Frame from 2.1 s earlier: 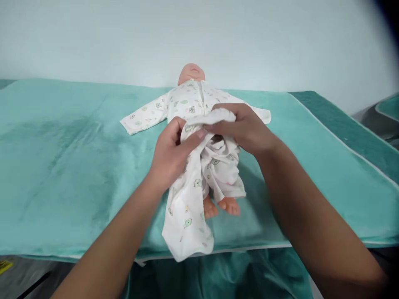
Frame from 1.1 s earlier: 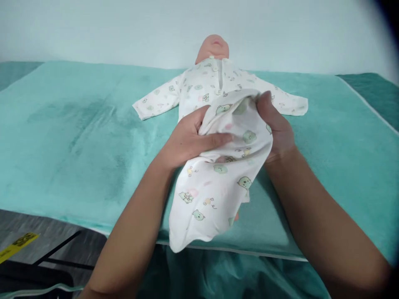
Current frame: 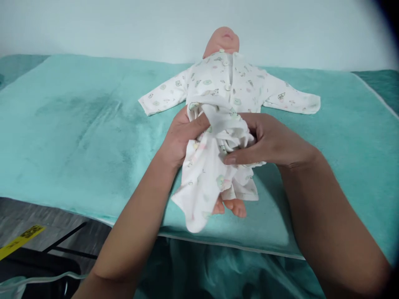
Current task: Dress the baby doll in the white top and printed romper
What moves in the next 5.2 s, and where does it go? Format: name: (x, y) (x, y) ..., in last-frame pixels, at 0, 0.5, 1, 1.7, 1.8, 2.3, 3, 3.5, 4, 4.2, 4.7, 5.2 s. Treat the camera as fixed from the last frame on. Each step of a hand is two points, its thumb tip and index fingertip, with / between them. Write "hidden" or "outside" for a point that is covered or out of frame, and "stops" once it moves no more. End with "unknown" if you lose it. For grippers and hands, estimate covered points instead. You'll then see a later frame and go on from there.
printed white romper pants: (215, 158) (235, 150) (218, 148) (234, 169) (232, 177) (230, 215) (211, 203) (203, 176) (208, 173) (217, 166) (222, 170) (222, 170)
white long-sleeved baby top: (226, 81) (226, 81) (226, 81) (226, 81) (226, 81) (226, 81) (226, 81) (226, 81) (226, 81) (226, 81) (225, 81) (219, 86)
left hand: (214, 109)/(212, 114) (238, 151)/(229, 135) (209, 106)/(204, 114) (238, 141)/(233, 140) (233, 165)/(235, 157) (215, 258)/(208, 208) (179, 201)/(189, 182) (186, 129)/(179, 143) (167, 126)/(177, 124) (197, 118)/(196, 113) (210, 123)/(211, 115) unknown
right hand: (225, 160)/(222, 143) (244, 107)/(255, 109) (230, 144)/(227, 127) (218, 139)/(220, 135) (217, 148)/(215, 146) (220, 168)/(218, 171) (207, 178)/(209, 173) (203, 165)/(211, 157) (236, 140)/(238, 127) (261, 117)/(266, 113) (235, 121)/(234, 123) (321, 126)/(322, 122)

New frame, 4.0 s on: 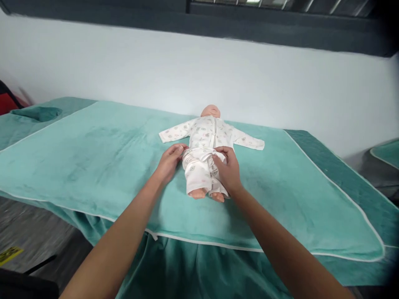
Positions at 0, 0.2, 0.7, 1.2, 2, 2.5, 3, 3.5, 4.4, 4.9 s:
printed white romper pants: (204, 169) (208, 168) (211, 171) (211, 171) (209, 173) (207, 162) (206, 164) (205, 160) (211, 157) (213, 159)
left hand: (186, 147)/(189, 148) (199, 145)/(199, 143) (205, 149)/(206, 145) unknown
right hand: (217, 156)/(218, 151) (229, 147)/(232, 146) (218, 149)/(218, 150) (264, 155)/(265, 153) (223, 165)/(227, 162) (223, 140)/(228, 143) (221, 159)/(222, 155) (220, 152)/(226, 153) (227, 145)/(223, 148) (232, 141)/(225, 142)

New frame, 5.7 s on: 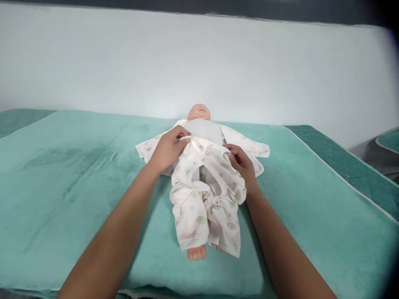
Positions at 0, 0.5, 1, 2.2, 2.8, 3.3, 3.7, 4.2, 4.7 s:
printed white romper pants: (208, 191) (205, 190) (205, 189) (205, 189) (201, 187) (197, 185) (201, 184) (204, 185) (207, 185)
left hand: (190, 138)/(188, 140) (187, 135)/(184, 139) (188, 129)/(186, 135) (182, 141)/(181, 139) (184, 157)/(188, 150) (181, 146)/(182, 149) (181, 157)/(185, 148) (182, 158)/(187, 149) (184, 156)/(190, 148)
right hand: (228, 154)/(228, 158) (223, 144)/(223, 147) (210, 137)/(217, 142) (219, 134)/(221, 137) (218, 147)/(219, 152) (221, 149)/(222, 148) (221, 152)/(219, 149) (221, 154)/(217, 150) (222, 154)/(218, 145)

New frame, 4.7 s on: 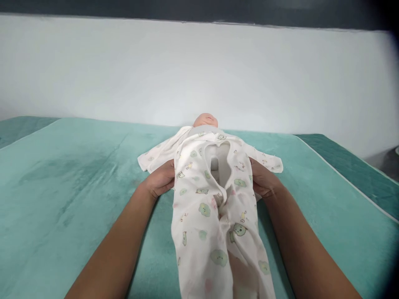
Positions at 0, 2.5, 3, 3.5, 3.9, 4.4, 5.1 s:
printed white romper pants: (217, 208) (208, 206) (211, 208) (209, 212) (207, 215) (208, 203) (208, 200)
right hand: (232, 171)/(228, 160) (219, 162)/(220, 154) (224, 161)/(222, 158) (228, 153)/(229, 155) (222, 159)/(224, 158) (220, 139)/(224, 141) (212, 134)/(216, 138)

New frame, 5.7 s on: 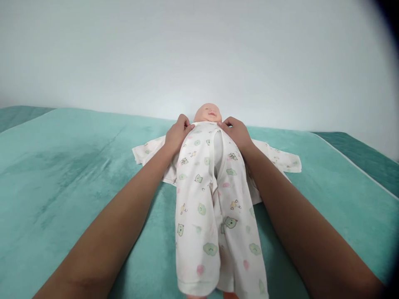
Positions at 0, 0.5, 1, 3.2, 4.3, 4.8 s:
left hand: (194, 126)/(190, 127) (193, 136)/(199, 127) (187, 155)/(191, 146) unknown
right hand: (220, 123)/(224, 129) (232, 138)/(224, 131) (234, 159)/(229, 154) unknown

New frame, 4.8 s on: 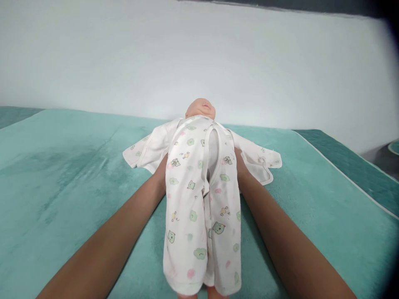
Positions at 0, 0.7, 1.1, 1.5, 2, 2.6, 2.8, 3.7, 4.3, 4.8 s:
baby doll: (202, 154) (200, 159) (199, 160) (199, 160) (199, 160) (199, 160) (199, 160) (199, 160) (199, 160) (199, 164)
right hand: (219, 152)/(223, 155) (224, 146)/(222, 145) (225, 139)/(222, 139) (209, 150)/(213, 153) (213, 149)/(218, 155) (223, 139)/(216, 134) (223, 137)/(218, 133) (209, 131)/(213, 135) (209, 124)/(212, 130) (220, 149)/(214, 134)

